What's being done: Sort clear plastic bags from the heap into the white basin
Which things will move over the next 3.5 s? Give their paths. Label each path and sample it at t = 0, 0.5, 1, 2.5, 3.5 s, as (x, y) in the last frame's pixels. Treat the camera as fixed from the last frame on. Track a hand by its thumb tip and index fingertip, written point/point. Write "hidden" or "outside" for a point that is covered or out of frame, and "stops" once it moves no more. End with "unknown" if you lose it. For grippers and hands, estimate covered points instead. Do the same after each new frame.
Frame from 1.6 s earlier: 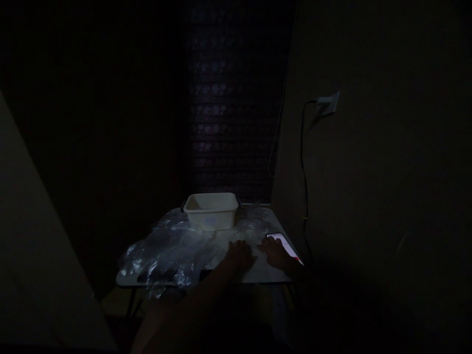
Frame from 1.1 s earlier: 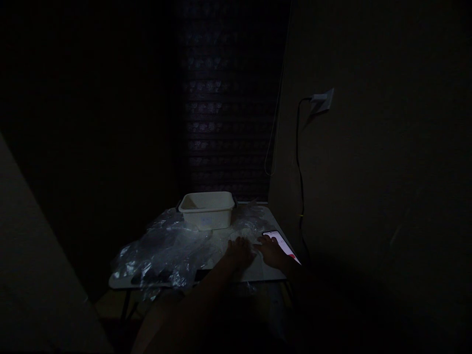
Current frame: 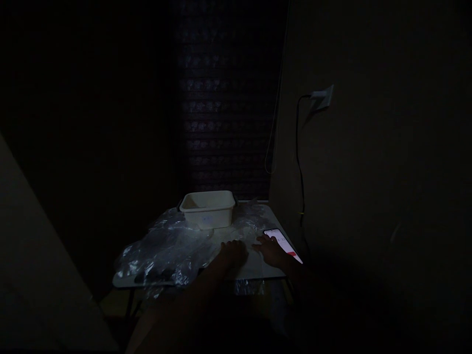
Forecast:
left hand: (248, 254)/(242, 248) (247, 253)/(243, 245) (253, 257)/(249, 247) (253, 257)/(249, 249) (209, 239)/(206, 242)
right hand: (265, 253)/(251, 247) (264, 254)/(249, 248) (264, 254)/(250, 250) (266, 255)/(260, 259) (264, 253)/(255, 251)

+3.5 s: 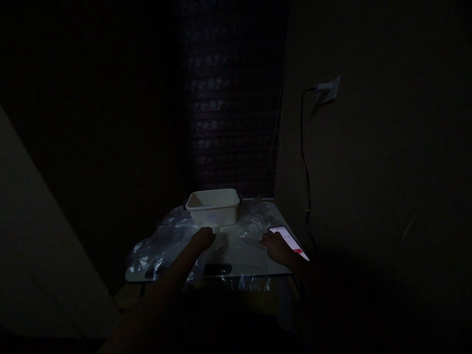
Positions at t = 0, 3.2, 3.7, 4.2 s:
left hand: (214, 236)/(211, 239) (227, 246)/(225, 237) unknown

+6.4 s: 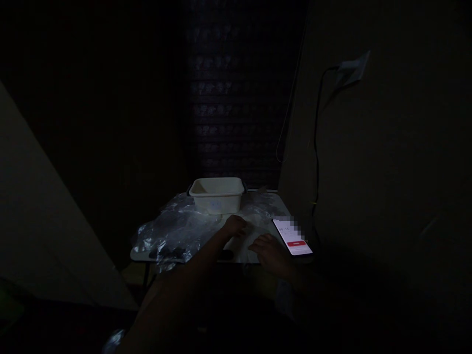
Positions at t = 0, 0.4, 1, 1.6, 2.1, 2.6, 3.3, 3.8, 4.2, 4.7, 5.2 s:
left hand: (246, 227)/(249, 228) (235, 258)/(246, 239) (236, 275)/(249, 248) (249, 266)/(259, 254) (240, 252)/(250, 247) (237, 237)/(240, 244) (235, 231)/(234, 227) (235, 241)/(237, 233) (250, 257)/(247, 240) (249, 258)/(240, 241) (254, 258)/(252, 241)
right hand: (259, 256)/(249, 253) (250, 269)/(246, 266) (247, 281)/(247, 280) (272, 236)/(269, 238) (284, 253)/(270, 235) (270, 245)/(265, 244) (266, 241)/(265, 239) unknown

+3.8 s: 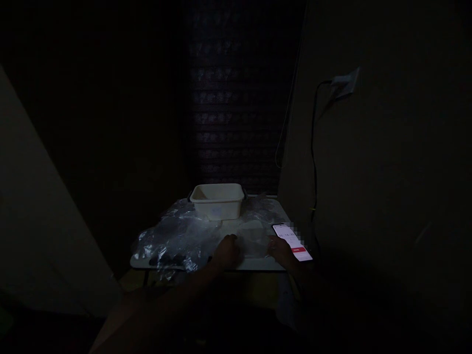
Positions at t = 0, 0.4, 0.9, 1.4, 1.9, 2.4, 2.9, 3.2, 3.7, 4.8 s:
left hand: (236, 248)/(237, 239) (251, 264)/(248, 246) (249, 265)/(241, 248) (254, 264)/(253, 247) (248, 258)/(239, 241) (248, 260)/(243, 244) (246, 244)/(243, 234) (246, 244)/(239, 232) (244, 243)/(238, 233) (251, 257)/(250, 258)

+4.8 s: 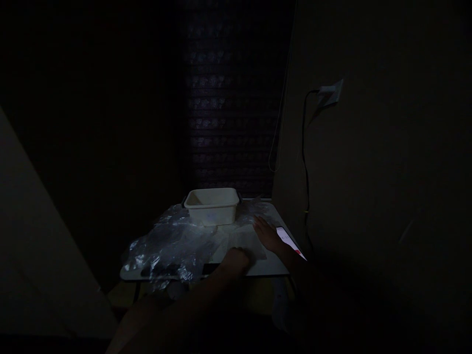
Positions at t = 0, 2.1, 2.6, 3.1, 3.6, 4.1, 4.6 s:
clear plastic bag: (246, 247) (239, 240) (239, 237) (239, 247) (243, 249) stops
left hand: (247, 262)/(246, 264) (227, 239)/(232, 237) (225, 236)/(228, 232) (225, 237)/(225, 234) (242, 258)/(234, 243) (248, 266)/(240, 244) (249, 263)/(235, 244)
right hand: (254, 227)/(250, 220) (252, 235)/(251, 233) (255, 235)/(253, 233) (263, 231)/(259, 230) (262, 233)/(255, 232) (234, 255)/(231, 244) (246, 252)/(244, 241)

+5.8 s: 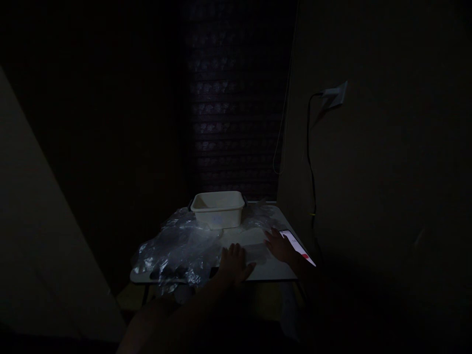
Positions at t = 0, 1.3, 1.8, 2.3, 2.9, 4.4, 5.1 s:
clear plastic bag: (251, 254) (251, 254) (250, 259) (248, 250) (252, 252) (248, 244) (248, 249)
left hand: (253, 264)/(244, 251) (255, 273)/(243, 251) (242, 279)/(245, 268) (241, 262)/(241, 263) (247, 250)/(245, 247) (237, 240)/(241, 238) (239, 244)/(240, 237)
right hand: (265, 242)/(265, 232) (261, 248)/(262, 238) (260, 250)/(260, 239) (264, 240)/(266, 259) (258, 246)/(260, 245) (256, 243)/(252, 237) (257, 246)/(257, 237)

